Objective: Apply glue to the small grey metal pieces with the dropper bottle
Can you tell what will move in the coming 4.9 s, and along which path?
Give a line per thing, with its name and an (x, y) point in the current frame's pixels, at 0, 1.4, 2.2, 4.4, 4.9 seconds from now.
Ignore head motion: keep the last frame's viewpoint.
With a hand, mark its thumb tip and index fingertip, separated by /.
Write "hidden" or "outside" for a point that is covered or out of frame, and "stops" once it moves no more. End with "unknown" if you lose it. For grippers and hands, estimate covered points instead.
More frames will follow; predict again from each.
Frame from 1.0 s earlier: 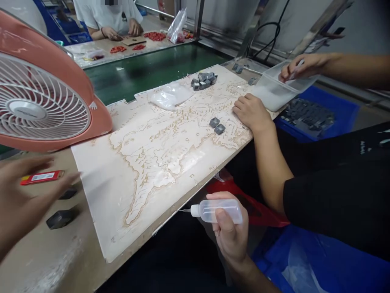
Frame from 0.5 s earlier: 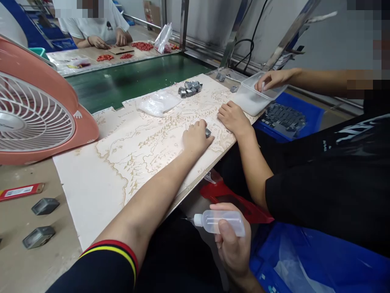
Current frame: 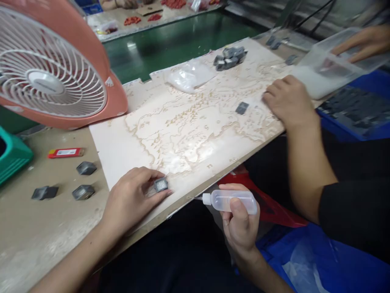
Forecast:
translucent dropper bottle: (230, 201) (188, 196) (197, 199) (242, 218) (244, 226)
small grey metal piece: (160, 186) (148, 206) (151, 206) hidden (53, 185)
left hand: (169, 185)/(162, 178) (156, 204)/(157, 198) (166, 208)/(157, 200) (162, 127)/(159, 114) (240, 111)/(239, 105)
right hand: (230, 194)/(219, 187) (184, 186)/(181, 188) (195, 192)/(190, 187) (308, 70)/(304, 53) (272, 88)/(278, 94)

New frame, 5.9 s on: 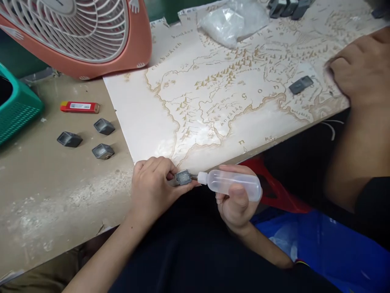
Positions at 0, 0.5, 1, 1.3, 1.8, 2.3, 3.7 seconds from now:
translucent dropper bottle: (232, 184) (224, 183) (236, 195) (235, 187) (228, 184) (238, 179) (294, 197)
small grey metal piece: (183, 177) (182, 177) (182, 178) (182, 180) (181, 180) (180, 181) (81, 141)
right hand: (231, 182)/(219, 168) (224, 181)/(214, 167) (229, 189)/(224, 174) (233, 180)/(221, 173) (226, 176)/(214, 171) (235, 169)/(222, 168) (287, 191)/(269, 176)

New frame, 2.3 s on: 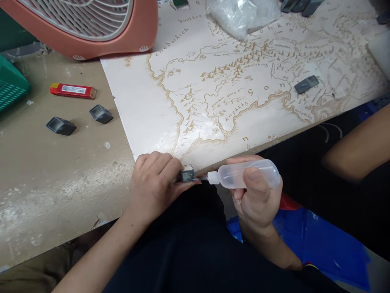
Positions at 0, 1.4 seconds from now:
translucent dropper bottle: (245, 175) (303, 194)
small grey metal piece: (187, 174) (80, 120)
right hand: (243, 164)/(228, 164) (299, 187)/(277, 173)

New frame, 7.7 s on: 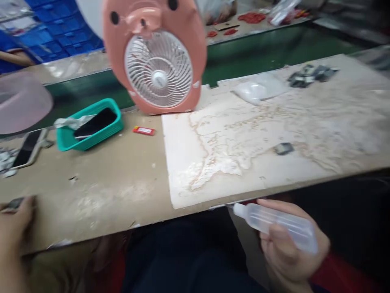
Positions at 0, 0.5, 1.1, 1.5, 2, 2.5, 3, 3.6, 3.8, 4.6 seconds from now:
translucent dropper bottle: (295, 235) (320, 243) (321, 250) (263, 216) (248, 209) (243, 205) (252, 208) (256, 211) (251, 209) (257, 210)
small grey metal piece: (283, 148) (283, 148) (221, 169) (203, 191) (205, 194) (206, 195) (206, 195) stops

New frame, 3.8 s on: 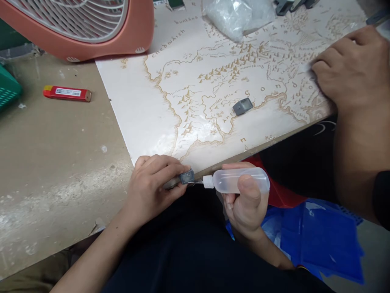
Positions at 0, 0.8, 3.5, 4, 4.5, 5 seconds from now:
translucent dropper bottle: (238, 181) (247, 183) (279, 200) (259, 195) (236, 183) (241, 184)
small grey metal piece: (187, 177) (185, 174) (19, 161) stops
small grey metal piece: (243, 107) (243, 107) (234, 109) (180, 163) (192, 174) (191, 176)
left hand: (183, 176)/(188, 170) (186, 176)/(188, 166) (232, 115)/(225, 109) (180, 169)/(177, 157) (193, 177)/(189, 169) (192, 177)/(188, 171)
right hand: (241, 172)/(226, 168) (234, 176)/(230, 166) (279, 190)/(264, 179) (273, 202)/(243, 177) (237, 180)/(226, 170) (243, 177)/(230, 167)

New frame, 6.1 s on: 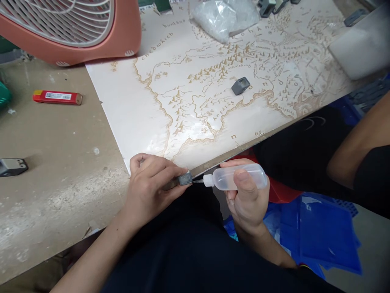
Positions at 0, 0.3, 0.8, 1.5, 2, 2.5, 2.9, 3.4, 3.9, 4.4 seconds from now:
translucent dropper bottle: (236, 178) (236, 176) (234, 180) (226, 178) (252, 188) (258, 185) (284, 202) (255, 185) (222, 180) (215, 178)
small grey metal piece: (185, 178) (186, 180) (181, 175) (181, 174) (78, 157) (35, 169) stops
small grey metal piece: (241, 85) (241, 85) (241, 85) (241, 85) (241, 85) (241, 85) (238, 83) (170, 172) (174, 174) (175, 174)
left hand: (185, 177)/(186, 173) (184, 177)/(186, 174) (192, 174)/(171, 175) (190, 174)/(170, 176) (100, 156)/(82, 155) (145, 122)/(132, 103) (232, 92)/(243, 85) (172, 174)/(173, 165) (178, 178)/(176, 168) (180, 178)/(175, 169)
right hand: (235, 166)/(220, 167) (231, 165)/(220, 166) (237, 173)/(223, 166) (229, 169)/(218, 164) (254, 182)/(239, 167) (259, 179)/(242, 168) (286, 196)/(269, 181) (260, 180)/(242, 167) (224, 177)/(211, 166) (217, 174)/(205, 165)

